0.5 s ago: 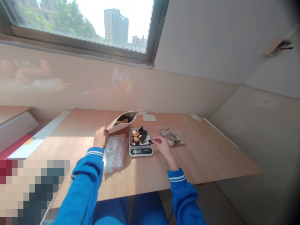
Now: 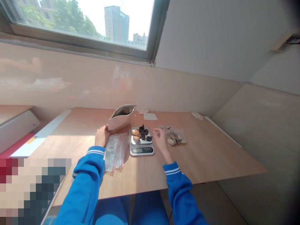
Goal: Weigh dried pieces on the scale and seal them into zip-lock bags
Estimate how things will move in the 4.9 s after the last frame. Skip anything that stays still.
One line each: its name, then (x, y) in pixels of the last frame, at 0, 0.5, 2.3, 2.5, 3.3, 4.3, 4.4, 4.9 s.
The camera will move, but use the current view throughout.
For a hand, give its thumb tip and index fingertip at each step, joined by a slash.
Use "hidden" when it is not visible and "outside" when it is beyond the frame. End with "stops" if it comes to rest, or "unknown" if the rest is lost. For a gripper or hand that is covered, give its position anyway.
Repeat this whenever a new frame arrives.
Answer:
brown paper pouch with red label: (121, 119) (123, 122) (125, 131) (125, 131) (125, 132) (124, 132) (124, 132) (123, 124)
right hand: (154, 132)/(153, 130) (135, 124)/(127, 125) unknown

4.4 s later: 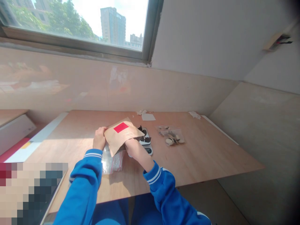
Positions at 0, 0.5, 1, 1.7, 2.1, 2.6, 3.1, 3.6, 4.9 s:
brown paper pouch with red label: (122, 134) (121, 125) (115, 115) stops
stack of clear zip-lock bags: (112, 161) (112, 161) (112, 161) (112, 161) (112, 161) (112, 161) (112, 161) (106, 159) (99, 159)
dark dried peel piece: (148, 140) (148, 140) (149, 141) (156, 145) stops
pale dried peel piece: hidden (162, 140) (144, 141) (145, 139) stops
small dark dried peel piece: hidden hidden hidden hidden (160, 142) (162, 143) (162, 143) (162, 142) (145, 142)
left hand: (106, 133)/(108, 129) (108, 133)/(106, 130) (109, 132)/(107, 134) (110, 132)/(106, 133) (109, 132)/(107, 133) (108, 133)/(105, 129) (106, 133)/(100, 126) (117, 156)/(114, 160) (113, 156)/(112, 160)
right hand: (125, 143)/(118, 142) (160, 134)/(160, 138) (150, 141)/(144, 139) (148, 132)/(147, 131) (161, 143)/(156, 137) (163, 144)/(160, 138) (162, 143)/(160, 140) (161, 143)/(159, 140) (158, 146)/(156, 142)

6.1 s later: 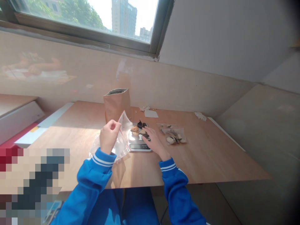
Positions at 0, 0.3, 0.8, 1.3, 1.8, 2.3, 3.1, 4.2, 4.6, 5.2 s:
pale dried peel piece: (142, 131) (142, 132) (143, 132) (145, 132) (130, 126) hidden hidden hidden hidden hidden
tan dried peel pieces: (135, 131) (135, 131) (135, 131) (135, 131) hidden hidden (136, 132) (124, 126) hidden hidden
left hand: (119, 124)/(118, 129) (121, 125)/(120, 131) (120, 130)/(120, 136) (120, 130)/(120, 135) (120, 131)/(121, 136) (118, 130)/(119, 136) (116, 129)/(118, 135) (116, 128)/(117, 136) stops
right hand: (144, 136)/(142, 129) (142, 137)/(139, 130) (144, 133)/(142, 134) (142, 134)/(143, 133) (126, 128)/(128, 127) (131, 121)/(129, 118) (137, 133)/(135, 130) (127, 116)/(123, 119) (140, 126)/(140, 119) (140, 129)/(138, 125)

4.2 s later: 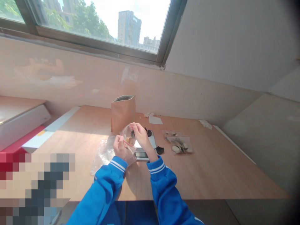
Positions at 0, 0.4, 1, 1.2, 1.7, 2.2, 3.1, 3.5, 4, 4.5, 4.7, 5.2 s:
clear zip-lock bag with red seal: (129, 140) (127, 140) (128, 140) (128, 140) (127, 141) (135, 141) (145, 159) (146, 161) (149, 161) (149, 160) (148, 160) (147, 163)
dark curled dried peel pieces: (148, 133) (145, 133) (146, 135) (147, 135) (130, 138) (134, 137) hidden hidden hidden hidden hidden hidden
left hand: (122, 135)/(123, 143) (119, 135)/(121, 142) (120, 136)/(121, 143) (120, 135)/(121, 142) (121, 136)/(122, 143) (131, 141)/(132, 149) (128, 147)/(132, 152) (128, 147)/(132, 154) (138, 147)/(139, 152) (135, 148)/(138, 151) (136, 150)/(137, 150) (133, 149)/(133, 149)
right hand: (134, 123)/(130, 126) (145, 134)/(145, 126) (146, 137)/(144, 133) (143, 134)/(144, 131) (129, 133)/(130, 126) (140, 149)/(141, 138) (166, 154)/(159, 156) (162, 155)/(159, 156) (160, 154)/(158, 156) (168, 154)/(166, 156) (165, 154)/(161, 152) (170, 156)/(161, 153)

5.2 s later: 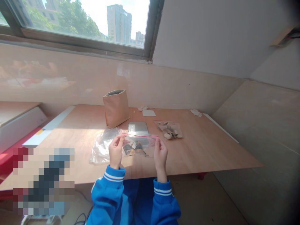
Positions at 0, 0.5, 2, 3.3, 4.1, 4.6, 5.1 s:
left hand: (125, 136)/(126, 137) (122, 137)/(123, 140) (127, 138)/(127, 139) (127, 138)/(126, 139) (128, 138)/(127, 141) (132, 141)/(131, 142) (131, 140)/(129, 141)
right hand: (157, 138)/(151, 138) (157, 138)/(153, 140) (158, 140)/(154, 140) (160, 140)/(156, 141) (156, 141)/(153, 143) (157, 141)/(155, 143) (154, 141)/(152, 143)

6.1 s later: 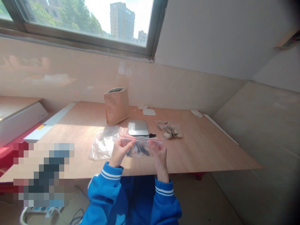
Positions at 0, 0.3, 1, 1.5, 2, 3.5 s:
clear zip-lock bag with red seal: (141, 147) (140, 148) (141, 148) (141, 148) (140, 147) (174, 135)
left hand: (135, 140)/(134, 140) (134, 139)/(133, 141) (137, 140)/(135, 143) (140, 141)/(140, 142) (138, 140)/(137, 142) (117, 121)/(109, 115)
right hand: (149, 141)/(148, 141) (149, 140)/(148, 143) (146, 141)/(146, 144) (143, 141)/(143, 143) (142, 140)/(142, 141) (179, 130)/(184, 126)

